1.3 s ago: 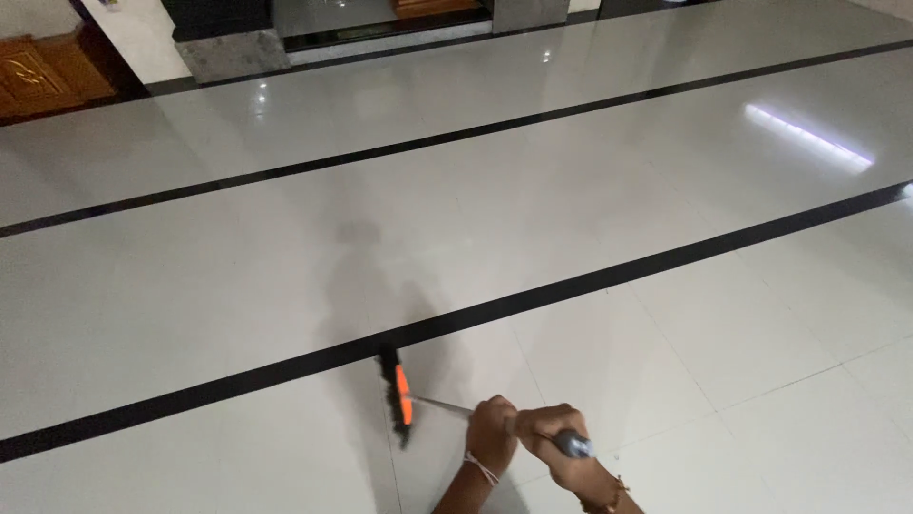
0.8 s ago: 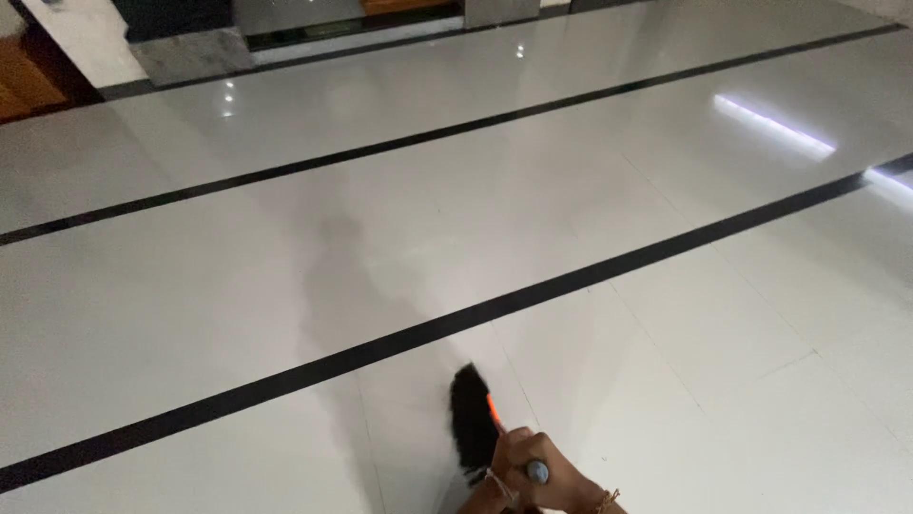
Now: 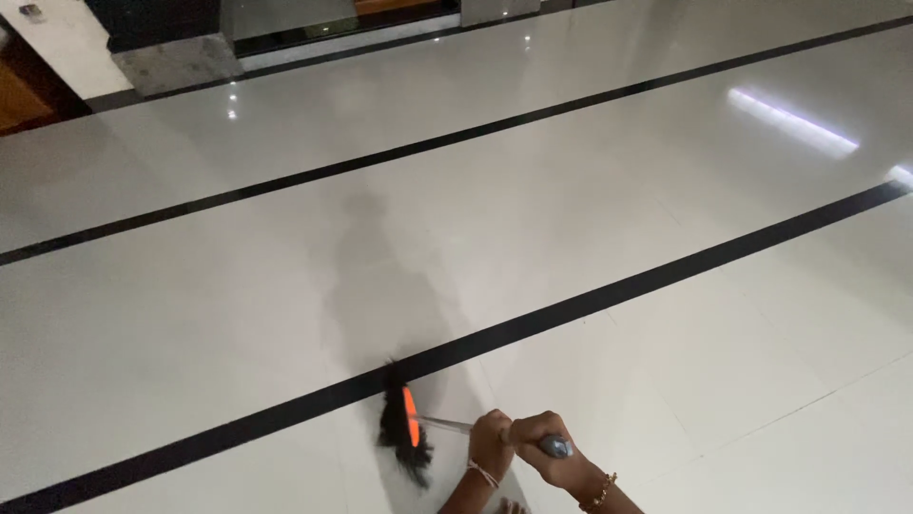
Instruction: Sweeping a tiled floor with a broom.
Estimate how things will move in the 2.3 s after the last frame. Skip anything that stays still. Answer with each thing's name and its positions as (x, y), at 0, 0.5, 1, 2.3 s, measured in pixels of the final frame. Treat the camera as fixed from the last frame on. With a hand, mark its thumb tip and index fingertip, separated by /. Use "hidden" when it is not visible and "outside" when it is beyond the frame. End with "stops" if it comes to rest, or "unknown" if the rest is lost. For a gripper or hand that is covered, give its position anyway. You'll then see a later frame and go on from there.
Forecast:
black and orange broom: (439, 423) (515, 403) (433, 385) (471, 396)
left hand: (521, 424)/(510, 434) (554, 449)/(544, 442) (520, 396)/(512, 408) (544, 414)/(531, 431)
right hand: (519, 449)/(528, 458) (516, 461)/(516, 472) (523, 429)/(542, 440) (541, 433)/(559, 443)

